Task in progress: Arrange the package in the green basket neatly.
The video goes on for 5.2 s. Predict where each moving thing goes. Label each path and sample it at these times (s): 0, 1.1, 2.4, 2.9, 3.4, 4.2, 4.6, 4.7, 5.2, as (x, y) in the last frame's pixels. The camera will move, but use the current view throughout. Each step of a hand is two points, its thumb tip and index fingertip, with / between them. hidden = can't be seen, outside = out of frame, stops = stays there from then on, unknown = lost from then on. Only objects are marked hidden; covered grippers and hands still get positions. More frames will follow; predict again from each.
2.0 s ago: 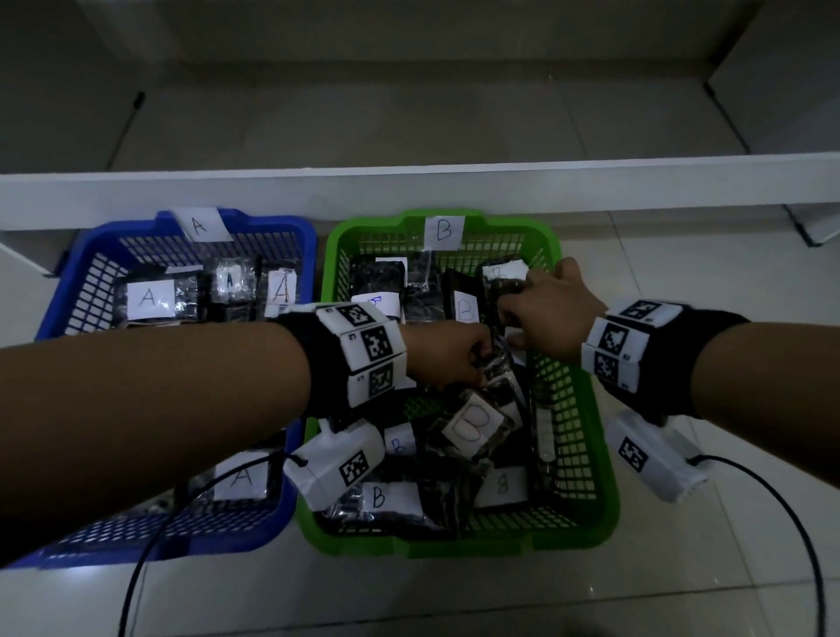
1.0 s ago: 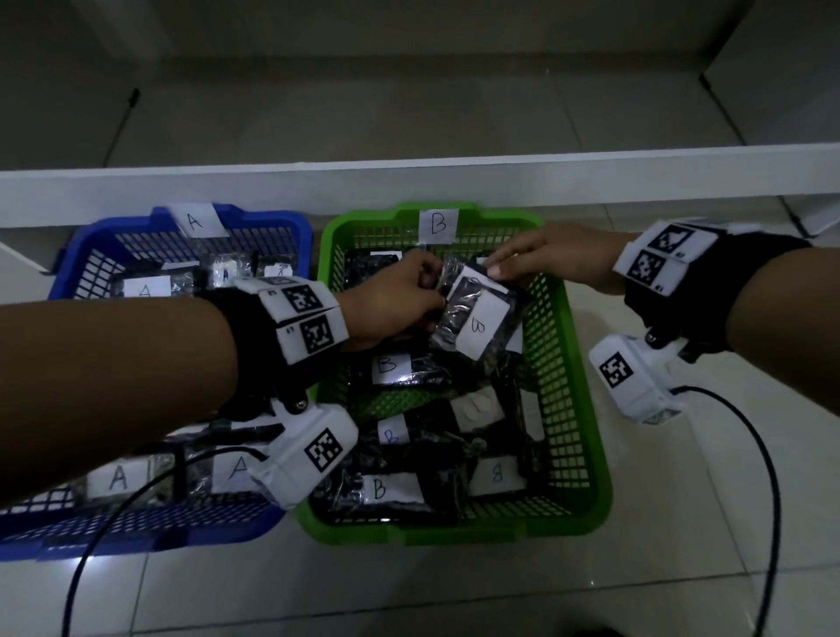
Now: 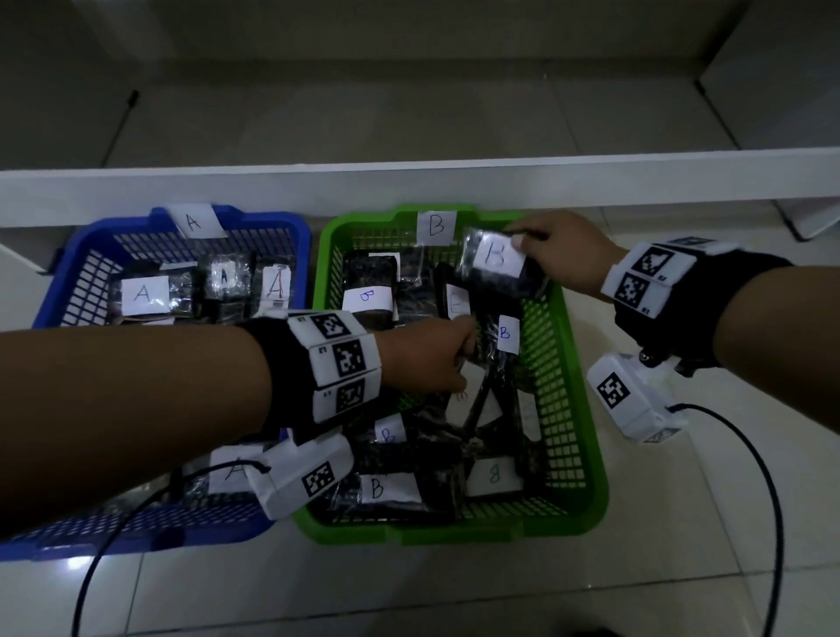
shiny wrapped package with large B label: (501, 261) (480, 320) (478, 336) stops
dark package with small B on wide label: hidden (425, 255) (489, 286) stops
black package with small blue B label: (394, 429) (394, 429) (394, 429) (394, 429) (394, 429) (394, 429) (379, 417) (381, 419) (381, 412)
left hand: (468, 383)/(473, 351) (422, 242)/(424, 248) (368, 356)/(384, 275) (367, 352)/(380, 280) (430, 441)/(425, 417) (382, 393)/(395, 378) (373, 417)/(379, 390) (372, 413)/(380, 393) (354, 411)/(365, 389)
right hand: (514, 235)/(501, 229) (484, 288)/(471, 288) (510, 273)/(521, 260) (488, 267)/(503, 259) (497, 400)/(485, 382) (437, 379)/(434, 375) (423, 405)/(407, 375) (424, 409)/(406, 379) (432, 407)/(414, 376)

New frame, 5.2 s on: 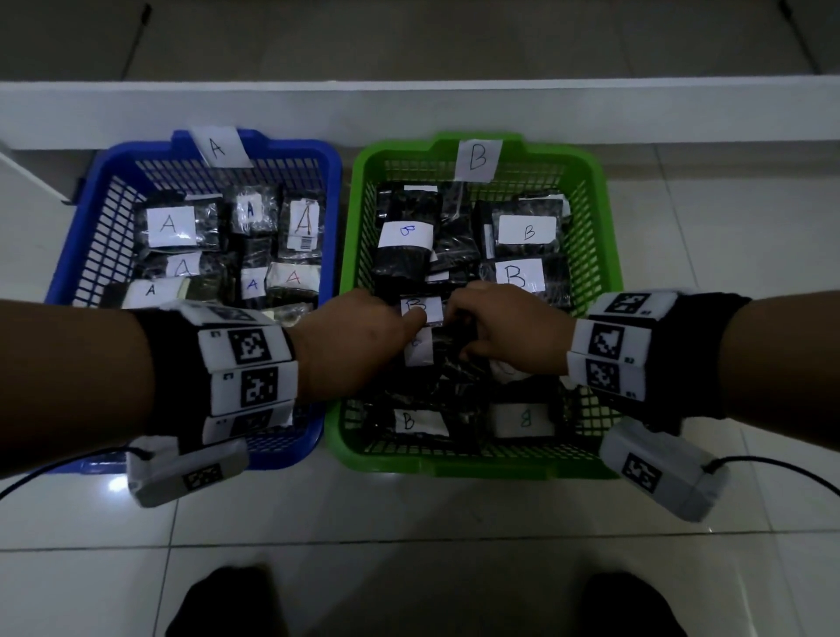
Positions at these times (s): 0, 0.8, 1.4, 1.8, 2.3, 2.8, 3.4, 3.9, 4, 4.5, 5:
small square wrapped B package: hidden hidden (540, 312) (543, 291) (494, 295) (436, 349) hidden hidden hidden hidden hidden
long black package with faint B label: (569, 366) (569, 366) (569, 366) (569, 366) (569, 366) (562, 346) (594, 296) (609, 288) stops
wrapped package with red B label: (509, 372) (509, 372) (509, 372) (509, 372) (509, 372) (509, 372) (534, 351) (526, 360) (521, 365) (540, 359) (536, 351)
black package with small blue B label: (421, 348) (420, 346) (427, 341) (449, 356) hidden hidden hidden hidden hidden hidden hidden
left hand: (385, 352)/(397, 330) (412, 403)/(414, 384) (392, 372)/(416, 364) (419, 393)/(479, 372) (494, 332)/(481, 252) (434, 353)/(440, 301) (517, 347)/(515, 328) (511, 338)/(545, 318) (520, 336)/(558, 320) (532, 334)/(521, 318) (534, 394)/(564, 380)
right hand: (464, 352)/(446, 320) (463, 352)/(445, 343) (508, 290)/(499, 301) (517, 259)/(498, 268) (500, 271)/(500, 256) (566, 317)/(527, 316) (561, 270)/(560, 271) (589, 243)/(596, 251) (592, 241)/(600, 250) (588, 228)/(589, 237) (596, 226)/(593, 236)

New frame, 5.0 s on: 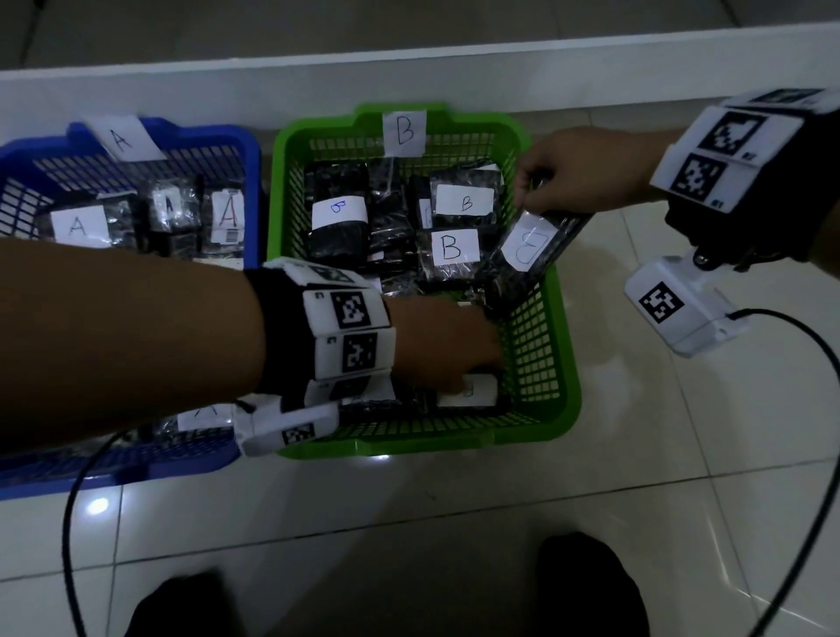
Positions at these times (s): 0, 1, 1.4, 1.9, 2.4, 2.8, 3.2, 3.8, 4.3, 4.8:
long black package with faint B label: (529, 250) (542, 237) (540, 294) (524, 334) (515, 363) (518, 354) (519, 350) (514, 351) (510, 356) (510, 356)
wrapped package with red B label: (471, 327) (467, 314) (463, 316) (459, 319) (456, 331) (458, 331) (458, 325) (452, 336) (458, 319) (458, 324)
left hand: (473, 369)/(505, 352) (471, 369)/(476, 330) (464, 350)/(467, 340) (455, 381)/(462, 352) (448, 339)/(449, 309) (452, 338)/(452, 297) (451, 330)/(461, 284) (461, 375)/(462, 309) (464, 361)/(496, 322) (475, 350)/(475, 335)
right hand: (519, 195)/(519, 206) (534, 187)/(533, 196) (553, 276)/(534, 263) (525, 328)/(520, 300) (505, 322)/(502, 310) (514, 319)/(509, 305) (509, 301)/(502, 284) (500, 342)/(486, 282) (501, 341)/(479, 277) (499, 308)/(483, 281)

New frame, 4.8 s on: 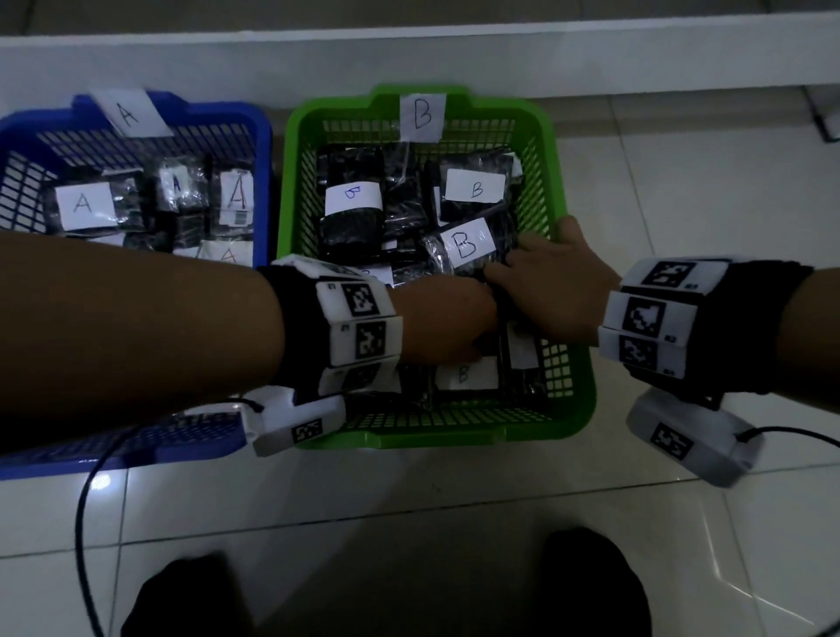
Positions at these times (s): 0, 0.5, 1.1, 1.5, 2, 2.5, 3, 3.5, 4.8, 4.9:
dark package with small B on wide label: (474, 187) (474, 187) (474, 187) (474, 187) (474, 187) (474, 187) (480, 190) (474, 187) (545, 144) (520, 162)
black package with blue B on wide white band: (352, 202) (352, 202) (352, 202) (352, 202) (352, 202) (352, 202) (351, 203) (350, 203) (344, 197) (343, 179)
left hand: (487, 342)/(486, 327) (456, 365)/(496, 349) (457, 368)/(477, 351) (450, 360)/(469, 344) (460, 291)/(469, 273) (455, 285)/(474, 210) (448, 217)/(469, 164) (348, 224)/(368, 149) (340, 171)/(337, 144) (328, 152)/(325, 134)
right hand: (513, 301)/(497, 272) (498, 329)/(493, 304) (491, 335)/(491, 304) (490, 316)/(492, 303) (512, 327)/(482, 274) (515, 213)/(515, 203) (498, 232)/(486, 202) (480, 228)/(471, 188) (559, 83)/(548, 102) (532, 118)/(524, 111)

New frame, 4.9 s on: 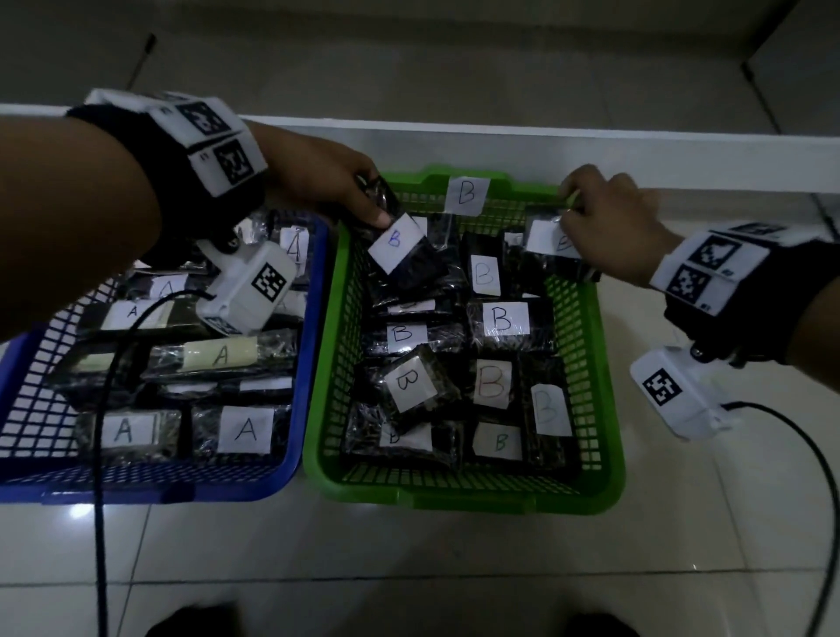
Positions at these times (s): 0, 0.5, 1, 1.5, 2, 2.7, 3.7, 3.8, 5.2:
dark package with small B on wide label: (555, 242) (504, 267) (517, 273) stops
black package with blue B on wide white band: (398, 246) (394, 229) (450, 242) (476, 290) (414, 337) hidden (414, 337) stops
small square wrapped B package: (415, 386) (415, 386) (415, 386) (417, 393) (375, 433) (425, 323) (494, 376) stops
black package with narrow blue B label: hidden (411, 277) (411, 277) (411, 277) (411, 277) (411, 277) (430, 234) (422, 240) (492, 447)
left hand: (388, 222)/(385, 206) (376, 216)/(385, 196) (423, 234)/(428, 239) (410, 406)/(442, 360) (362, 423)/(380, 410) (414, 313)/(406, 296) (410, 266)/(422, 211) (401, 273)/(419, 223) (427, 446)/(441, 406)
right hand: (570, 207)/(562, 199) (502, 270)/(511, 231) (449, 230)/(454, 234) (485, 281)/(470, 266) (423, 331)/(416, 312) (422, 272)/(420, 294) (517, 357)/(515, 354) (517, 355)/(516, 353) (518, 353)/(508, 342)

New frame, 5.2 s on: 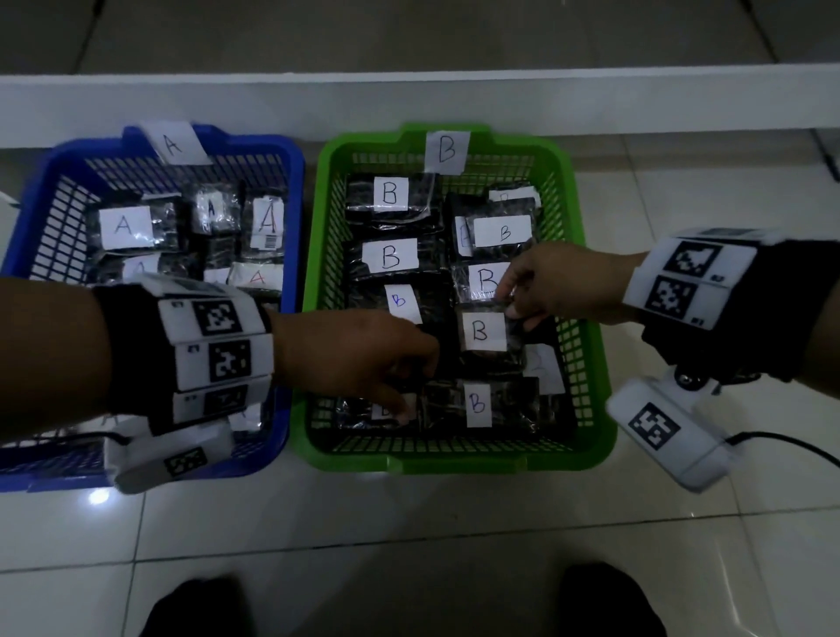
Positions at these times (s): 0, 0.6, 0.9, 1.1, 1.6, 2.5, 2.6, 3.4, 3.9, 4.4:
dark package with small B on wide label: (501, 231) (501, 231) (501, 231) (501, 231) (494, 229) (482, 223) (479, 223) (472, 226) (466, 229) (473, 227)
left hand: (415, 413)/(429, 373) (475, 366)/(506, 299) (466, 376)/(503, 302) (477, 366)/(497, 302) (383, 278)/(399, 236) (391, 278)/(402, 232) (390, 281)/(403, 236) (389, 276)/(402, 234) (391, 283)/(403, 222) (400, 338)/(433, 276)
right hand: (506, 315)/(495, 304) (522, 342)/(521, 306) (532, 360)/(525, 304) (521, 329)/(528, 301) (489, 227)/(485, 196) (475, 247)/(489, 220) (473, 249)/(486, 219) (467, 254)/(470, 223) (474, 253)/(472, 221) (505, 243)/(534, 248)

